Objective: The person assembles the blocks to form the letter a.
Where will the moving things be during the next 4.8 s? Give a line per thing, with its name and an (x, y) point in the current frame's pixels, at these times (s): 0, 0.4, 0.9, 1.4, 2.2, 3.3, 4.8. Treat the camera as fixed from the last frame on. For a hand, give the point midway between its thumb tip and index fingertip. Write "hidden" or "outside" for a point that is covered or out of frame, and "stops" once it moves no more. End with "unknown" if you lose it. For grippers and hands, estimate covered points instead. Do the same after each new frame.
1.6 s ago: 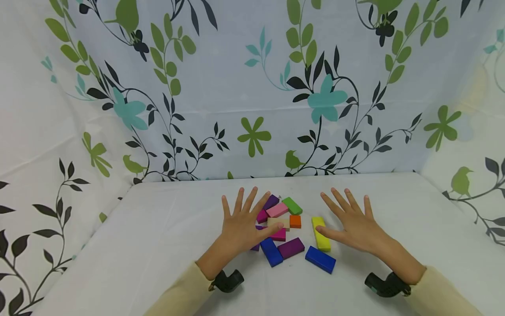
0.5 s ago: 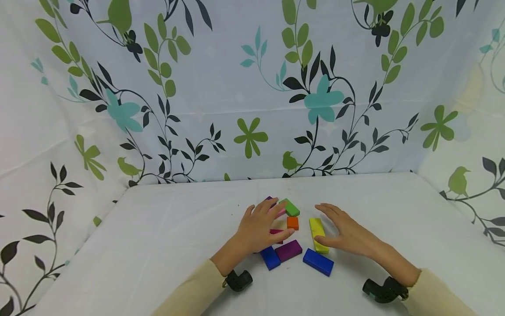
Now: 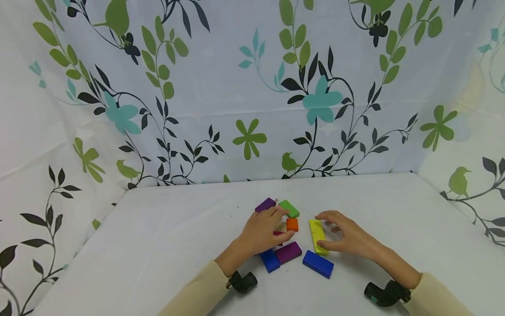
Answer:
green rectangular block: (290, 209) (290, 209) (290, 209) (290, 209) (294, 212) (292, 210) (300, 210)
left hand: (286, 222) (287, 225) (290, 226) (289, 225) (288, 214) (285, 209) (295, 211)

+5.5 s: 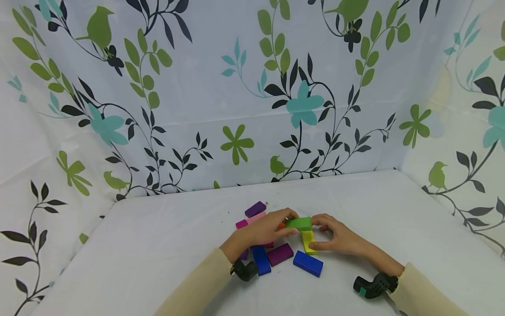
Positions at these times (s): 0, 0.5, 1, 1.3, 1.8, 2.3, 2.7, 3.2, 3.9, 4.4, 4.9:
green rectangular block: (299, 224) (298, 229) (293, 226) (289, 222) (289, 220) (288, 222) stops
magenta rectangular block: (267, 245) (267, 245) (267, 245) (267, 245) (267, 245) (267, 245) (267, 245) (267, 245) (267, 245) (265, 238) (265, 233)
left hand: (294, 225) (293, 230) (288, 227) (284, 222) (283, 221) (283, 223) (282, 224) (281, 224) (270, 232) (265, 238) (266, 232)

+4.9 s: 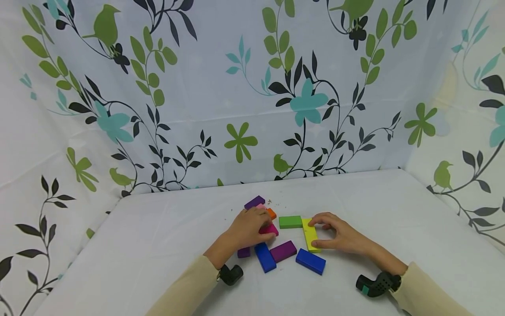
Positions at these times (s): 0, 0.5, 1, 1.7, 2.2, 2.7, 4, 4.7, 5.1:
left hand: (269, 230) (270, 226) (267, 230) (266, 227) (267, 228) (267, 226) (294, 247) (300, 256) (297, 258)

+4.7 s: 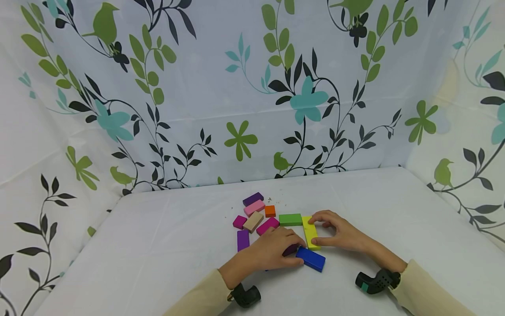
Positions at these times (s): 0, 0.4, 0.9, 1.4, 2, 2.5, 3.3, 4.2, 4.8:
blue rectangular block: (311, 259) (308, 260) (305, 262) (302, 263) (298, 259) stops
left hand: (300, 254) (297, 256) (293, 259) (290, 261) (286, 259) (286, 256) (286, 250) (267, 236) (251, 229)

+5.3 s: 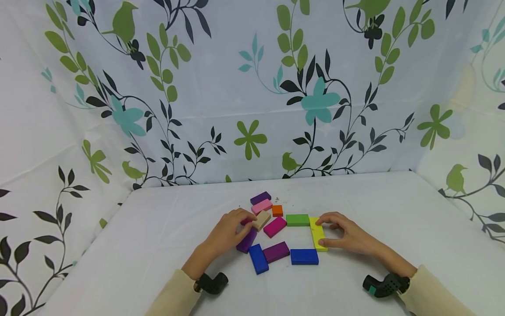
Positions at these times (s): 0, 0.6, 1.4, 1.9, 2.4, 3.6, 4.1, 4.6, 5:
small magenta square block: hidden (247, 220) (247, 220) (246, 220) (245, 219) (253, 215) (261, 220) (271, 226) (282, 232)
left hand: (251, 223) (244, 219) (243, 220) (242, 219) (241, 219) (249, 216) (257, 220) (267, 225) (278, 232)

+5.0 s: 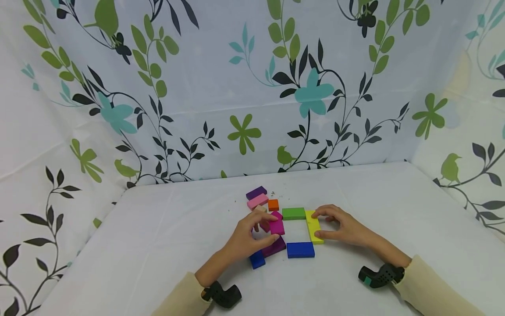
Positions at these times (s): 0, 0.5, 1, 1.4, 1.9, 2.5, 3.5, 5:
small magenta square block: (277, 227) (291, 237) (303, 242) (318, 245) (321, 250) stops
left hand: (273, 228) (288, 236) (301, 241) (313, 244) (317, 249) (318, 250) (317, 251) (304, 236)

